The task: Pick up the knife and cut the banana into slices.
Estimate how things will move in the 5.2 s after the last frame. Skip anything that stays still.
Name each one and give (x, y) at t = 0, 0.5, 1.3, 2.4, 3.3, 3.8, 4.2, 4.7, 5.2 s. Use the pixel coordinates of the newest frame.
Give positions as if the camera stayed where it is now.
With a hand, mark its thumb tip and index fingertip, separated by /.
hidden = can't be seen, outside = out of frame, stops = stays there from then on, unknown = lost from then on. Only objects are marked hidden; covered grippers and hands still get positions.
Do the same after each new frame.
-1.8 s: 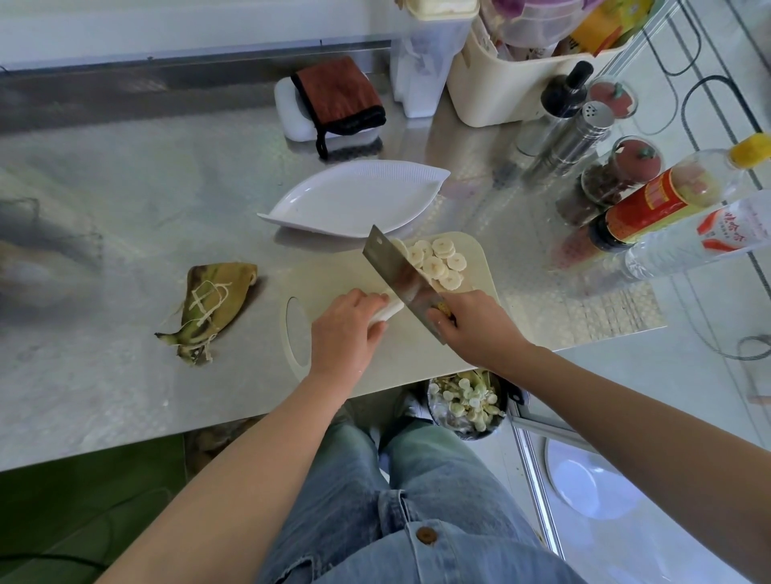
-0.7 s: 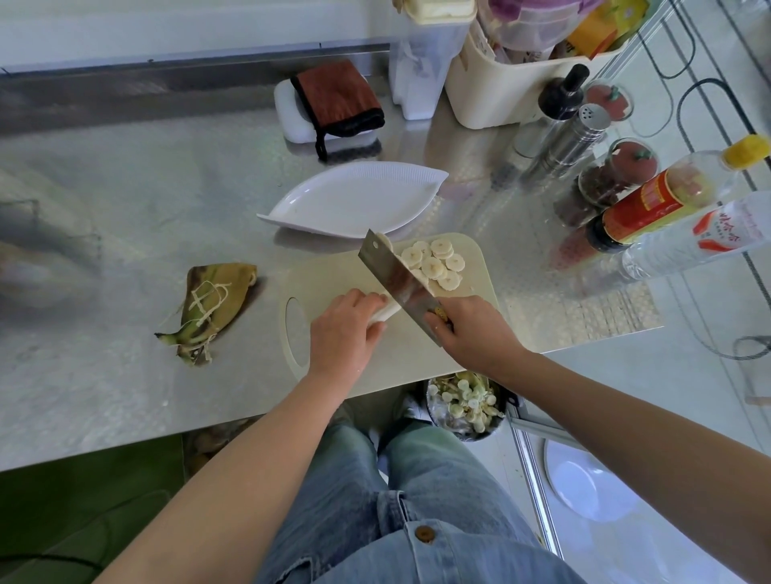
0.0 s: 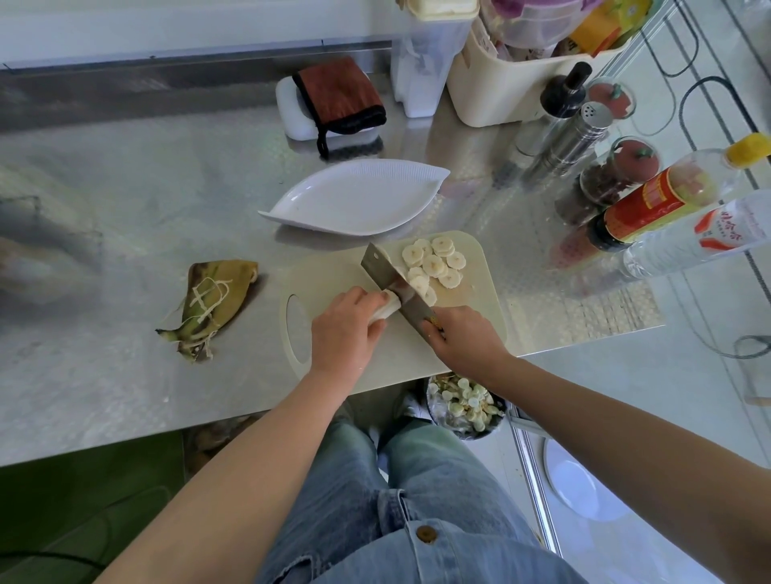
peeled banana: (384, 308) (381, 311) (379, 310) (378, 311) (379, 311) (367, 317) stops
left hand: (380, 323)/(381, 301) (377, 325)/(373, 309) (375, 325)/(373, 308) (376, 325)/(373, 307) (376, 325)/(374, 309) (368, 327)/(357, 316) stops

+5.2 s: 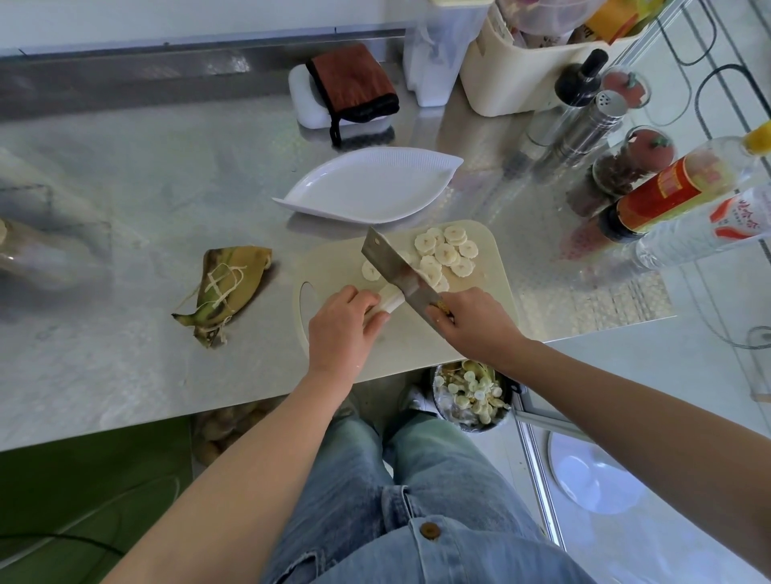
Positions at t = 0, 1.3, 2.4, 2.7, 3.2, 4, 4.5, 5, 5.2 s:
cleaver with black handle: (407, 281) (436, 271) (426, 267) (437, 267) (449, 312) (430, 323) (418, 319) (407, 321) (403, 322)
peeled banana: (384, 302) (362, 311) (388, 300) (385, 299) (379, 317) stops
left hand: (384, 314)/(372, 303) (361, 324)/(349, 309) (383, 311)/(377, 294) (396, 284)/(386, 280) (462, 282)/(459, 267) (420, 300)/(444, 303) (400, 312)/(407, 318) (386, 322)/(379, 329) (385, 323)/(379, 333)
right hand: (431, 305)/(452, 322) (458, 294)/(475, 312) (448, 293)/(470, 313) (463, 295)/(482, 311) (472, 325)/(467, 308) (451, 307)/(420, 280) (453, 303)/(431, 266) (457, 291)/(437, 259) (439, 312)/(417, 273)

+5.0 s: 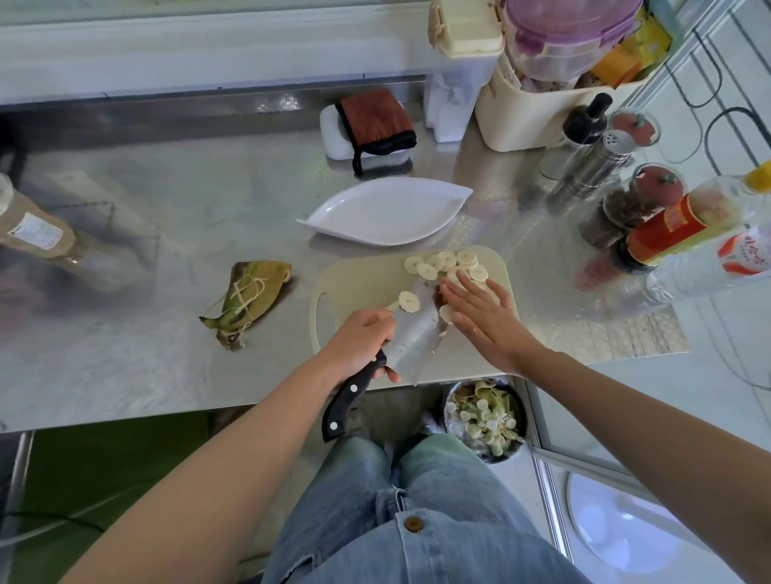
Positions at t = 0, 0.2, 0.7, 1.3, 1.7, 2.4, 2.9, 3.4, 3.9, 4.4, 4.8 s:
cleaver with black handle: (407, 336) (404, 336) (403, 337) (400, 337) (402, 322) (394, 301) (425, 269) (438, 265) (427, 294) (417, 299) (417, 295)
peeled banana: (376, 327) (376, 327) (376, 327) (376, 327) (376, 327) (376, 327) (376, 327) (376, 327) (389, 321) (396, 314) (397, 315)
left hand: (388, 336)/(381, 341) (386, 336)/(382, 345) (388, 334)/(383, 346) (378, 338)/(373, 351) (376, 329)/(368, 337) (370, 316)/(367, 321) (426, 295)/(434, 275) (458, 314)/(450, 303) (392, 340)/(386, 309) (389, 331)/(390, 313) (390, 329)/(389, 316)
right hand: (456, 310)/(441, 281) (438, 329)/(420, 292) (424, 323)/(403, 286) (445, 298)/(444, 260) (449, 296)/(444, 259) (461, 316)/(444, 283) (433, 292)/(438, 268) (430, 276)/(428, 252) (455, 319)/(453, 321) (440, 320)/(449, 326) (446, 314)/(452, 317)

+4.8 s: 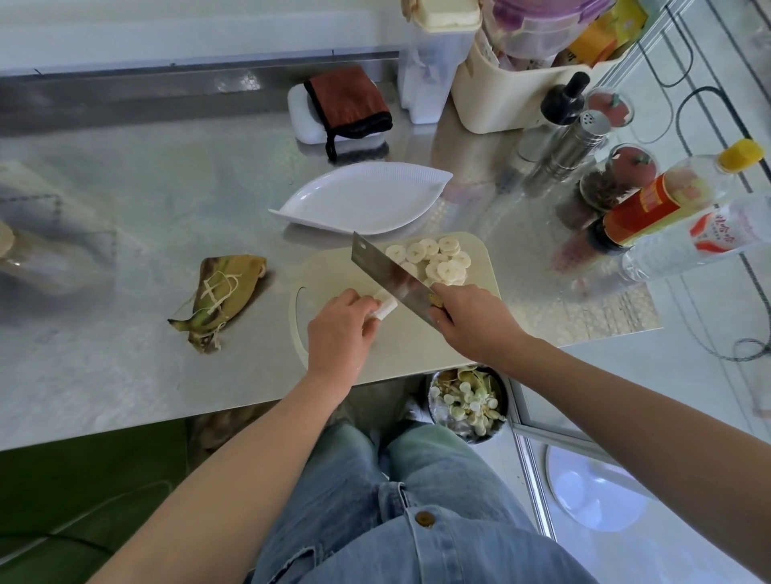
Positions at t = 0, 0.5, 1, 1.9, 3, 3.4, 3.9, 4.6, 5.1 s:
right hand: (432, 304)/(438, 306) (429, 309)/(432, 308) (423, 308)/(436, 315) (434, 310)/(444, 317) (427, 309)/(437, 317) (415, 315)/(427, 322) (423, 307)/(434, 315) (427, 303)/(440, 311) (423, 311)/(434, 318)

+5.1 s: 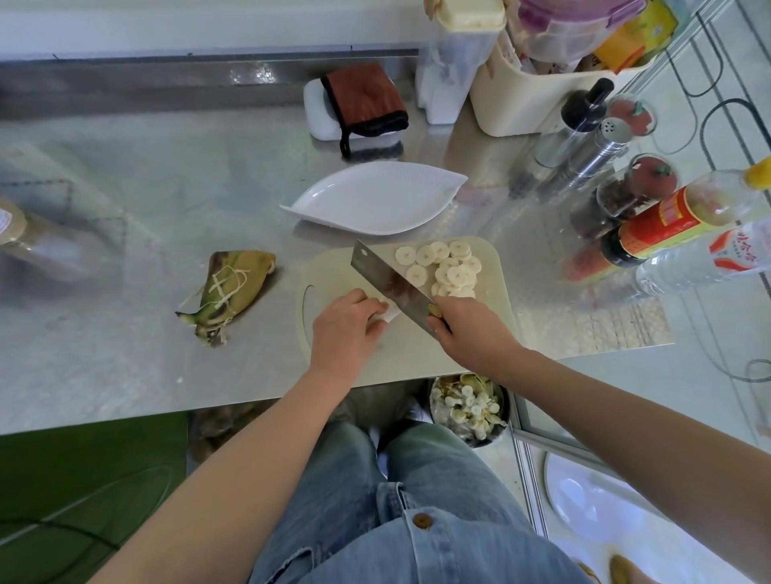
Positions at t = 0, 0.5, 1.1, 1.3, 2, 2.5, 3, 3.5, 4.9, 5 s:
left hand: (380, 320)/(382, 310) (378, 324)/(373, 311) stops

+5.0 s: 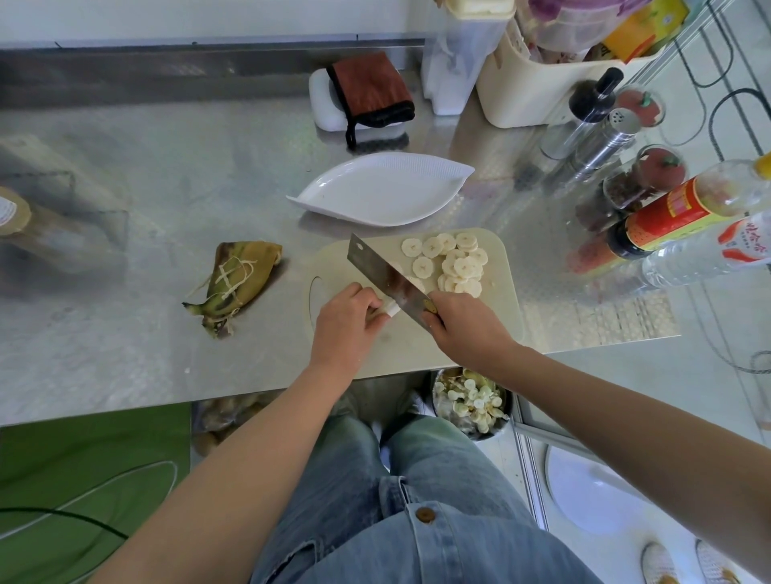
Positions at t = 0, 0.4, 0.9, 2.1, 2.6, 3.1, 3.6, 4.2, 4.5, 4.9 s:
cleaver with black handle: (395, 284) (389, 287) (396, 283) (393, 287) (390, 284) (393, 286) (382, 286) (391, 288) (380, 290) (392, 279)
right hand: (426, 309)/(437, 322) (419, 314)/(432, 325) (428, 309)/(441, 322) (421, 310)/(435, 323) (419, 309)/(433, 323) (424, 311)/(437, 324) (409, 312)/(426, 326) (422, 312)/(436, 325) (409, 316)/(421, 326) (421, 304)/(437, 320)

